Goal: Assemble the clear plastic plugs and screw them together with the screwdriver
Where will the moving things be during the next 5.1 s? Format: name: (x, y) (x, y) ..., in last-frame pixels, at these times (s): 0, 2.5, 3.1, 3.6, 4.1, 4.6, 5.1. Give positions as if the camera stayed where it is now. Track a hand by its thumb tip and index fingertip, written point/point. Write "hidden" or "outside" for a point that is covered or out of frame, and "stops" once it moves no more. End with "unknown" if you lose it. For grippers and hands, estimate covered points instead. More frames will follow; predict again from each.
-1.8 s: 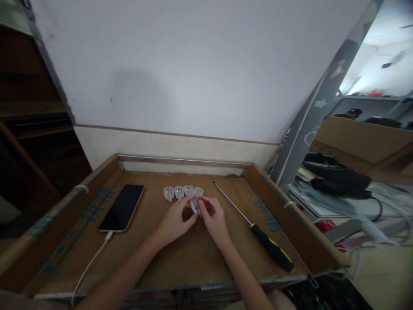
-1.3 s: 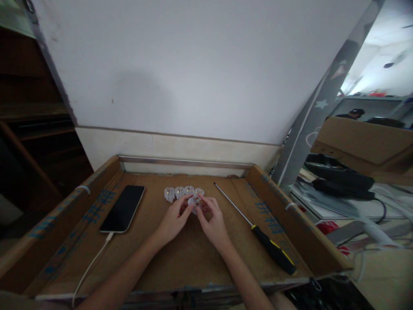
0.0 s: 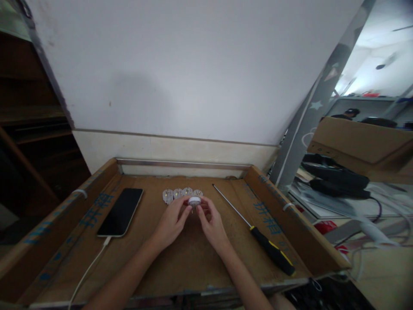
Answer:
clear plastic plug: (194, 201) (177, 193) (177, 193) (177, 194) (174, 193) (168, 192) (165, 192)
black and yellow screwdriver: (259, 236) (259, 236) (259, 236) (259, 236) (259, 236) (258, 236) (273, 245)
left hand: (190, 207)/(193, 199) (174, 192)/(175, 189) (173, 192)/(174, 189) (174, 192)/(173, 189) (170, 191)/(171, 188) (165, 190)/(167, 187) (161, 189)/(162, 187)

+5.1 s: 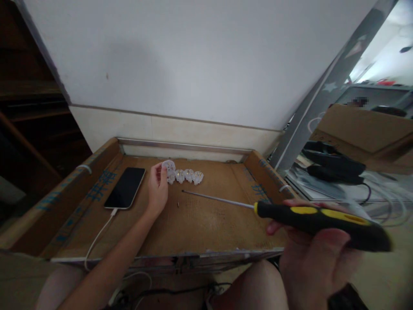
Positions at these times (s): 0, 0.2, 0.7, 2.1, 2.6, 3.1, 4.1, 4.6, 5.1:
clear plastic plug: (168, 170) (170, 170) (187, 188) (194, 201) (194, 201) (195, 201) (197, 198) stops
black and yellow screwdriver: (274, 212) (254, 208) (291, 210) hidden (314, 222) (310, 214) (296, 186) (271, 164) (273, 162)
small metal screw: (177, 205) (178, 203) (193, 195) hidden (201, 198) hidden hidden hidden hidden
left hand: (164, 167)/(165, 165) (166, 167)/(166, 165) (184, 182)/(186, 179) (158, 182)/(155, 170) (199, 201)/(201, 198) (195, 199)/(198, 198) (196, 202)/(200, 191) (203, 206)/(205, 198) (201, 205)/(204, 196)
right hand: (336, 226)/(325, 208) (290, 213)/(285, 199) (369, 221)/(345, 200) unknown

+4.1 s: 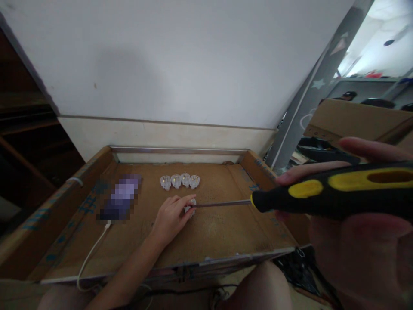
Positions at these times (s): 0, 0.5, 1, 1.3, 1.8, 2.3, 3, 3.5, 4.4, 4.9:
black and yellow screwdriver: (277, 199) (252, 175) (254, 173) (252, 171) (287, 173) (294, 167) (250, 164) (242, 166) (232, 164) (226, 153)
small metal screw: hidden hidden hidden hidden (209, 206) (209, 189) hidden hidden hidden hidden
left hand: (192, 208)/(195, 196) (199, 212)/(201, 203) (197, 211)/(199, 201) (197, 210)/(199, 200) (135, 186)/(126, 176) (127, 196)/(118, 181) (193, 212)/(192, 195) (193, 212)/(191, 198) (193, 212)/(191, 198) (170, 202)/(164, 183)

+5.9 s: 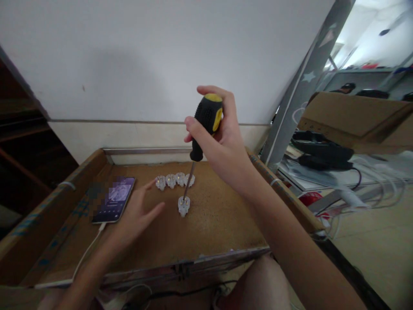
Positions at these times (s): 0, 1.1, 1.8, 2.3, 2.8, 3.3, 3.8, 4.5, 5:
black and yellow screwdriver: (199, 147) (185, 149) (191, 153) (171, 156) (182, 157) (179, 159) (177, 157) (180, 160) (167, 159)
left hand: (158, 200)/(154, 181) (185, 210)/(185, 194) (185, 205)/(185, 197) (186, 209)/(185, 199) (187, 211)/(183, 198) (188, 216)/(183, 199) stops
right hand: (184, 116)/(198, 98) (178, 92)/(172, 93) (175, 92)/(175, 105) (149, 97)/(153, 112) (154, 100)/(169, 111) (163, 99)/(160, 112) (169, 99)/(166, 111) (167, 96)/(166, 115) (159, 104)/(156, 121)

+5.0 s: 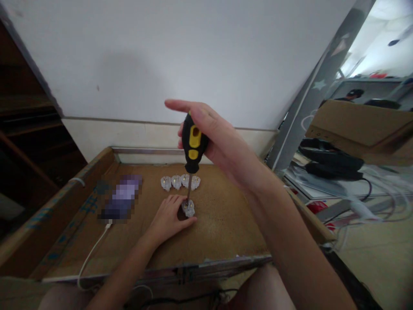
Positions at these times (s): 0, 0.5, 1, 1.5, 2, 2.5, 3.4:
black and yellow screwdriver: (192, 161) (194, 156) (198, 154) (195, 154) (197, 155) (197, 152) (183, 161)
left hand: (195, 218)/(190, 200) (193, 217)/(193, 194) (193, 217)/(192, 190) (192, 211)/(193, 195) stops
right hand: (189, 107)/(183, 123) (174, 123)/(186, 119) (183, 94)/(196, 119) (166, 98)/(166, 117) (193, 92)/(179, 110) (190, 87)/(175, 109) (165, 108)/(172, 117)

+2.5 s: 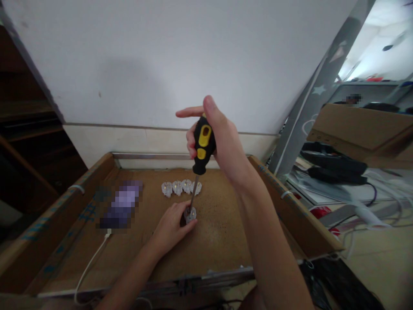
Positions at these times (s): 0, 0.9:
black and yellow screwdriver: (200, 164) (186, 174)
right hand: (193, 100)/(177, 119) (169, 122)/(175, 130)

